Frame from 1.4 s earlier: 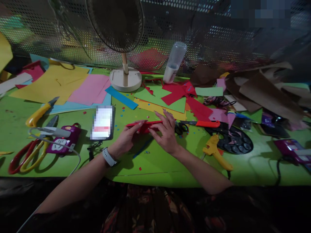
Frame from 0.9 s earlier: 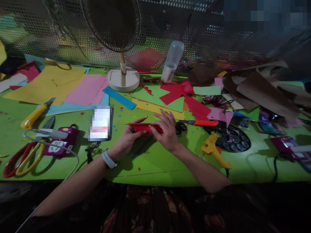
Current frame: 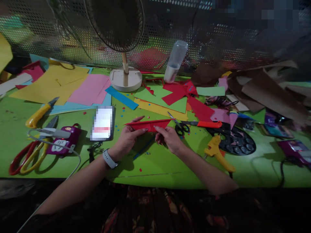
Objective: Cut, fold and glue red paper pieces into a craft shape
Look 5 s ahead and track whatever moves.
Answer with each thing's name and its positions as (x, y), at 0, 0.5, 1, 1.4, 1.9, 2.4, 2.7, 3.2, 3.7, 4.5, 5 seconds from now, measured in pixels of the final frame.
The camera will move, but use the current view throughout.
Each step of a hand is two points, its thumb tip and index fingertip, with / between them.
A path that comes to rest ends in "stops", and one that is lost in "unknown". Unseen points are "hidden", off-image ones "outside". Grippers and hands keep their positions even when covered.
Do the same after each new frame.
left hand: (147, 129)/(144, 116) (148, 130)/(145, 118) (147, 130)/(145, 118) (148, 130)/(145, 119) (149, 131)/(149, 130) (148, 129)/(147, 127) (149, 130)/(148, 128) (150, 132)/(149, 130) (150, 130)/(150, 128) (150, 132)/(148, 131) (152, 135)/(150, 133)
right hand: (154, 127)/(156, 136) (154, 126)/(154, 133) (151, 130)/(153, 136) (150, 132)/(150, 134) (152, 130)/(153, 134) (156, 126)/(156, 132) (154, 129)/(154, 133) (153, 130)/(155, 134) (154, 128)/(154, 133) (154, 131)/(155, 136) (152, 132)/(155, 139)

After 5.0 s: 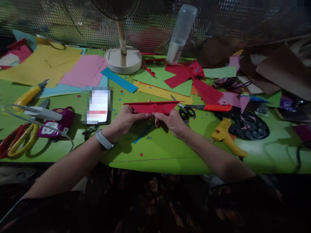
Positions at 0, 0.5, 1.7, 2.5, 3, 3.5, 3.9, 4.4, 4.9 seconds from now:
folded red paper: (153, 108) (156, 105) (152, 120) (150, 116) (153, 118) (153, 119) stops
left hand: (152, 115)/(150, 114) (146, 109)/(144, 107) (154, 122)/(150, 120) (149, 116)/(148, 113) (151, 119)/(149, 118) (152, 121)/(152, 121) (153, 122)/(153, 121) (153, 122)/(153, 121) (154, 122)/(155, 120)
right hand: (153, 113)/(156, 122) (156, 109)/(158, 117) (160, 111)/(161, 114) (159, 118)/(152, 118) (157, 115)/(154, 114) (155, 115)/(155, 110) (155, 115)/(156, 112) (155, 116)/(156, 113) (155, 116)/(157, 107)

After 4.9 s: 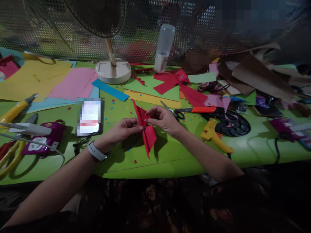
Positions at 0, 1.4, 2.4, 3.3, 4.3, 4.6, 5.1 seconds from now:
folded red paper: (146, 126) (145, 126) (145, 128) (142, 122) stops
left hand: (145, 128)/(147, 126) (145, 125)/(148, 123) (147, 128)/(149, 125) (142, 124)/(142, 124) (141, 124)/(140, 124) (140, 123)/(140, 124) (139, 122)/(139, 124)
right hand: (146, 122)/(148, 114) (143, 121)/(147, 122) (143, 120)/(148, 124) (144, 122)/(147, 122) (149, 122)/(146, 120) (149, 123)/(145, 122) (150, 126)/(145, 125)

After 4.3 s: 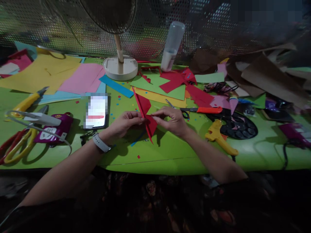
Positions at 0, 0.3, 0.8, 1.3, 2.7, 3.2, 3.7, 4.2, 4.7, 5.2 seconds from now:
right hand: (154, 118)/(151, 117) (154, 120)/(151, 118) (155, 122)/(150, 121) (155, 123)/(151, 121) (149, 122)/(155, 128) (149, 123)/(155, 129) (149, 123)/(153, 128) (149, 122)/(154, 128) (153, 120)/(151, 112) (151, 121)/(150, 117)

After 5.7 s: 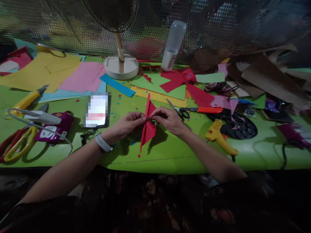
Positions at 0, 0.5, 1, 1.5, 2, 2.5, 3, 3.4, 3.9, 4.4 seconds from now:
folded red paper: (149, 120) (149, 119) (150, 119) (149, 119) (148, 119) (148, 120) (147, 122) (147, 134) (151, 143) (154, 148)
left hand: (149, 119)/(147, 123) (149, 119)/(148, 123) (150, 118)/(149, 122) (149, 118)/(148, 120) (150, 119)/(148, 120) (150, 120)/(148, 120) (150, 121)/(148, 122) (152, 132)/(148, 134) (153, 145)/(152, 146) (156, 149)/(155, 151)
right hand: (151, 118)/(151, 117) (150, 116)/(152, 114) (152, 116)/(152, 104) (152, 115)/(150, 102) (153, 114)/(152, 100) (152, 115)/(151, 100) (155, 111)/(153, 98) (155, 116)/(157, 116) (162, 140)/(160, 142) (168, 146)/(165, 145)

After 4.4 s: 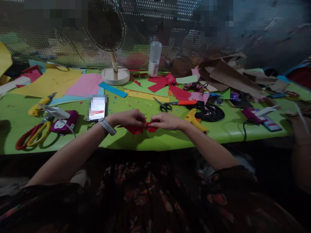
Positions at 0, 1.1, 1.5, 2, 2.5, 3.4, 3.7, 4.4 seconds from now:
folded red paper: (142, 128) (139, 102) (139, 105) (136, 101) stops
left hand: (144, 128)/(143, 130) (141, 102)/(140, 102) (142, 104)/(143, 105) (141, 105)/(142, 104) (142, 104)/(142, 105) (144, 106)/(144, 107) stops

